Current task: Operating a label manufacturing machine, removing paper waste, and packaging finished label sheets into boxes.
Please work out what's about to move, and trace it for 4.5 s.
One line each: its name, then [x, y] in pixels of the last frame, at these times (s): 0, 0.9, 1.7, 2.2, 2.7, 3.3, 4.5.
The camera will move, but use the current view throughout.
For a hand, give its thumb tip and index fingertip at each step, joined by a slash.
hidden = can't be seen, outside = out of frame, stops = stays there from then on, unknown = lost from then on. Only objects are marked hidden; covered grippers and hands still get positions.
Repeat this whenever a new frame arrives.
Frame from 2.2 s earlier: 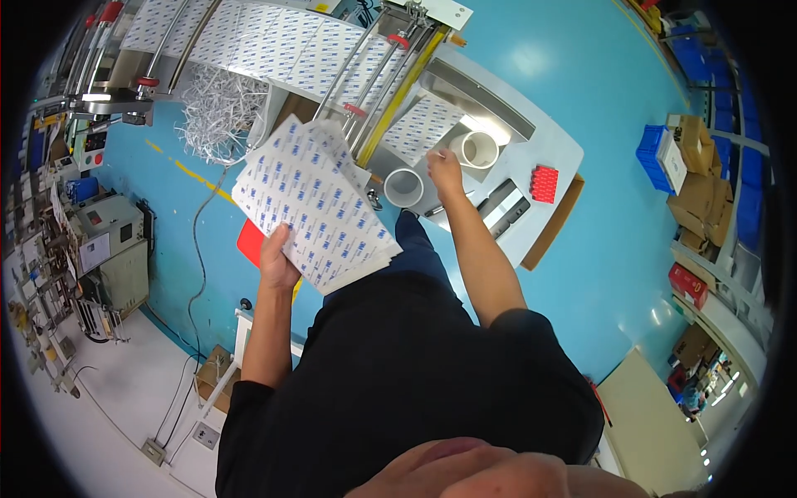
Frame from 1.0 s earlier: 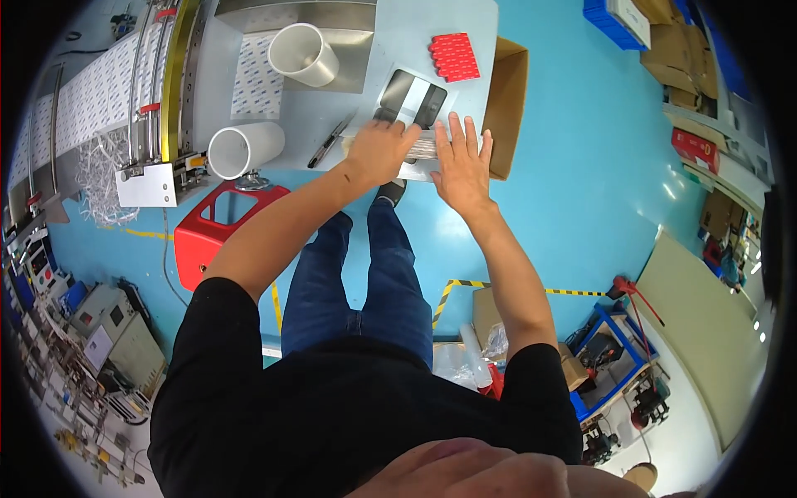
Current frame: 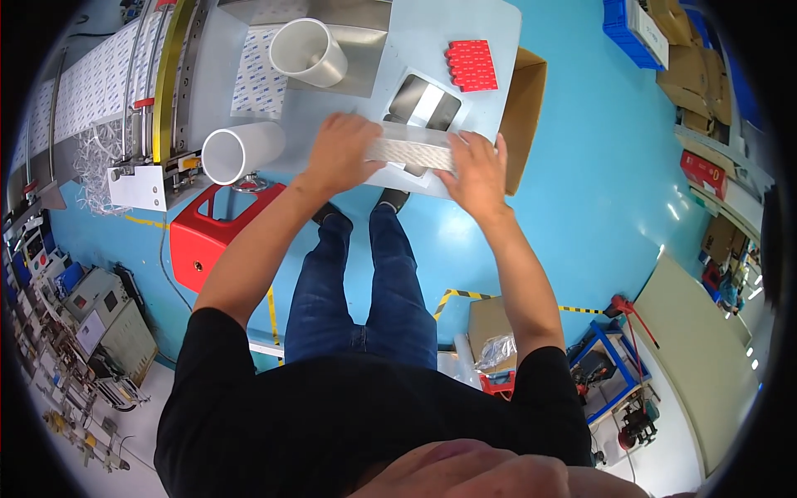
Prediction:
stack of white label sheets with blue print: [412, 149] [418, 153] [422, 151] [450, 256] [386, 400] [367, 431] [358, 454]
clear bag of rubber bands with red label: hidden hidden hidden hidden [360, 490] [346, 449] [343, 458]
left hand: [376, 163]/[382, 132] [384, 177]/[376, 126] [400, 159]/[407, 138] [420, 272]/[426, 231] [387, 394]/[398, 379] [373, 440]/[375, 426] [361, 462]/[364, 448]
right hand: [446, 174]/[451, 134] [439, 182]/[476, 134] [434, 165]/[439, 143] [493, 280]/[518, 235] [380, 420]/[397, 407] [326, 433]/[331, 431] [339, 436]/[340, 435]

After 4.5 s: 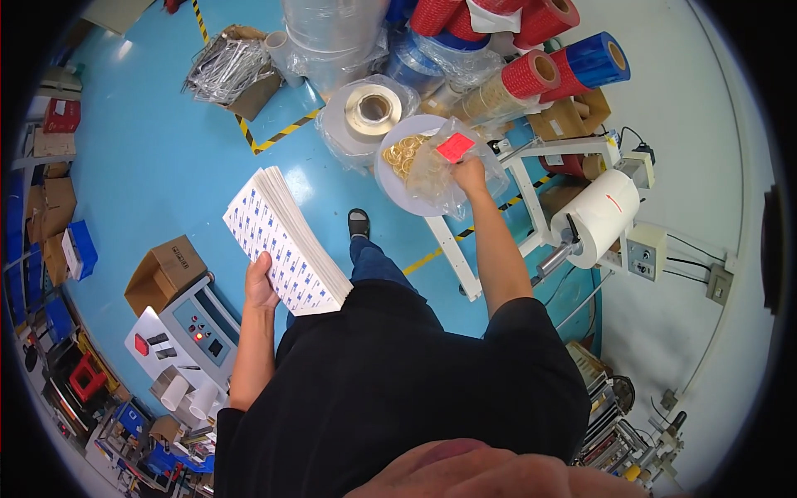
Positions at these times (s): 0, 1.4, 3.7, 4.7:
stack of white label sheets with blue print: [285, 243] hidden hidden [317, 213]

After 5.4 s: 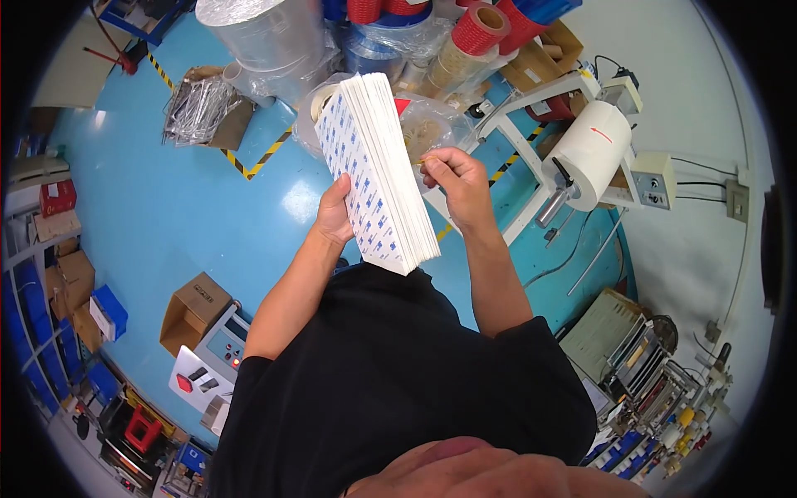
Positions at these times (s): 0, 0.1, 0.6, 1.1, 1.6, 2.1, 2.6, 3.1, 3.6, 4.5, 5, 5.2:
stack of white label sheets with blue print: [375, 173] [380, 170] [402, 157] [392, 156] [350, 173] [337, 184] [324, 195] [315, 209] [328, 200] [159, 297] [124, 342] [116, 352]
clear bag of rubber bands with red label: [430, 129] [430, 129] [430, 129] [430, 129] [408, 139] [401, 141] [404, 143] [402, 145] [401, 142] hidden hidden hidden
yellow rubber band: [421, 163] [425, 164] [455, 135] [466, 141] [416, 134] hidden hidden hidden hidden hidden hidden hidden
yellow rubber band: hidden hidden hidden hidden hidden hidden hidden hidden [429, 151] [124, 251] [121, 348] [118, 355]
right hand: [428, 163]/[422, 161] [436, 160]/[426, 159] [483, 126]/[476, 134] [510, 130]/[503, 131] [419, 139]/[418, 133] [398, 150]/[399, 145] [404, 151]/[403, 148] [405, 132]/[410, 130] [433, 148]/[434, 146] [114, 228]/[114, 252] [112, 344]/[111, 340] [98, 332]/[92, 330]

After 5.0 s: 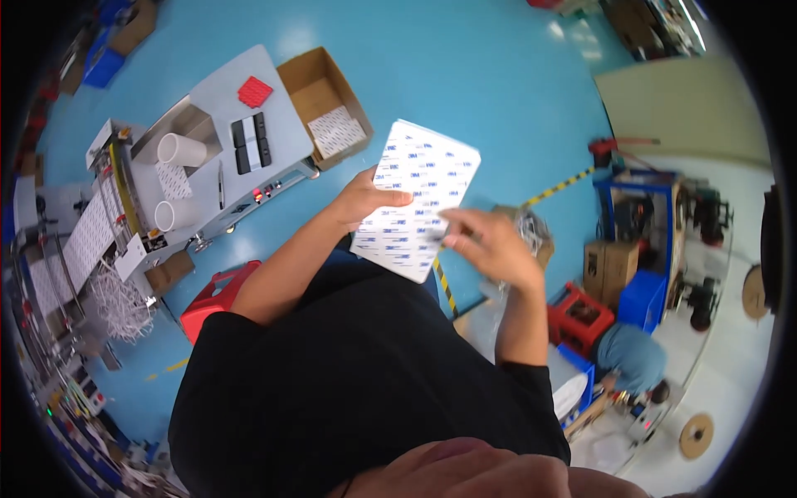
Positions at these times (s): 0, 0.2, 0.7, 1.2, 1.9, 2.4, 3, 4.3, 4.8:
stack of white label sheets with blue print: [416, 199] [407, 125] [375, 103] [272, 130] [271, 132] [270, 134] [305, 90] [350, 149] [331, 144]
yellow rubber band: [417, 199] [400, 132] [396, 94] [292, 120] [284, 126] [288, 125] [316, 101] hidden hidden
left hand: [412, 202]/[421, 173] [406, 139]/[399, 116] [310, 140]/[325, 130] [281, 153]/[263, 152] [277, 158]/[250, 158] [277, 161]/[253, 158] [319, 106]/[311, 112] [357, 204]/[348, 210] [352, 230]/[350, 235]
right hand: [447, 242]/[448, 217] [470, 143]/[480, 114] [403, 91]/[388, 87] [308, 119]/[296, 108] [310, 122]/[290, 93] [308, 126]/[297, 105] [329, 94]/[322, 91] [341, 143]/[327, 131] [376, 107]/[373, 100]

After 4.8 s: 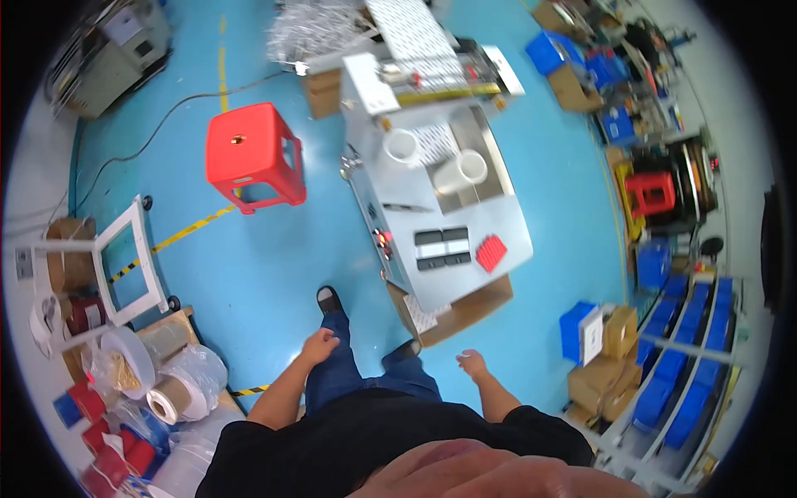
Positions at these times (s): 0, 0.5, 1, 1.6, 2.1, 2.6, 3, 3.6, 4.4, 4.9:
left hand: [338, 340]/[331, 333] [251, 276]/[245, 275] [214, 189]/[213, 193] unknown
right hand: [453, 358]/[459, 353] [364, 222]/[367, 214] [339, 88]/[334, 74] [343, 89]/[343, 85] [327, 94]/[328, 93] [430, 108]/[439, 110] [434, 155]/[442, 171] [454, 191]/[459, 204] [467, 191]/[466, 208] [478, 187]/[483, 195]

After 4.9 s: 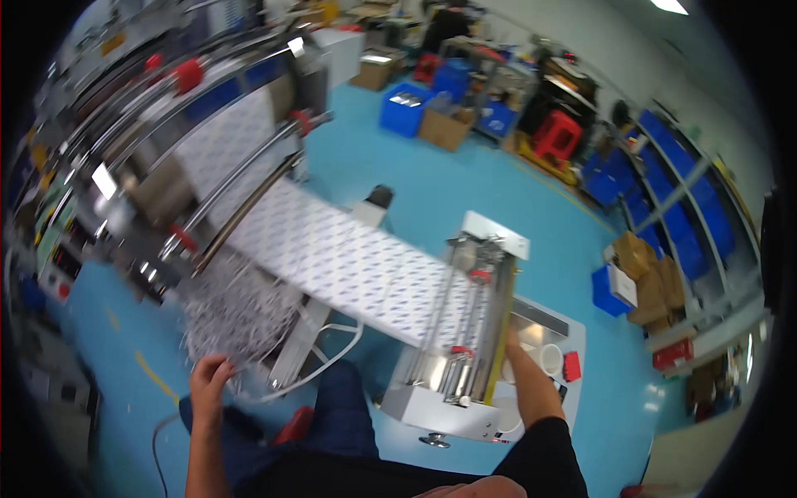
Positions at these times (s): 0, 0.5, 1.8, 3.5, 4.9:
single white label sheet with blue print: hidden [506, 310] [232, 388] [228, 392] [227, 348]
left hand: [225, 364]/[224, 359] [292, 367]/[294, 355] [203, 348]/[227, 344] [220, 354]/[247, 343] [219, 340]/[231, 332]
right hand: [502, 323]/[504, 320] [537, 327]/[563, 288] [235, 356]/[249, 308] [240, 366]/[237, 348] [242, 336]/[245, 313]

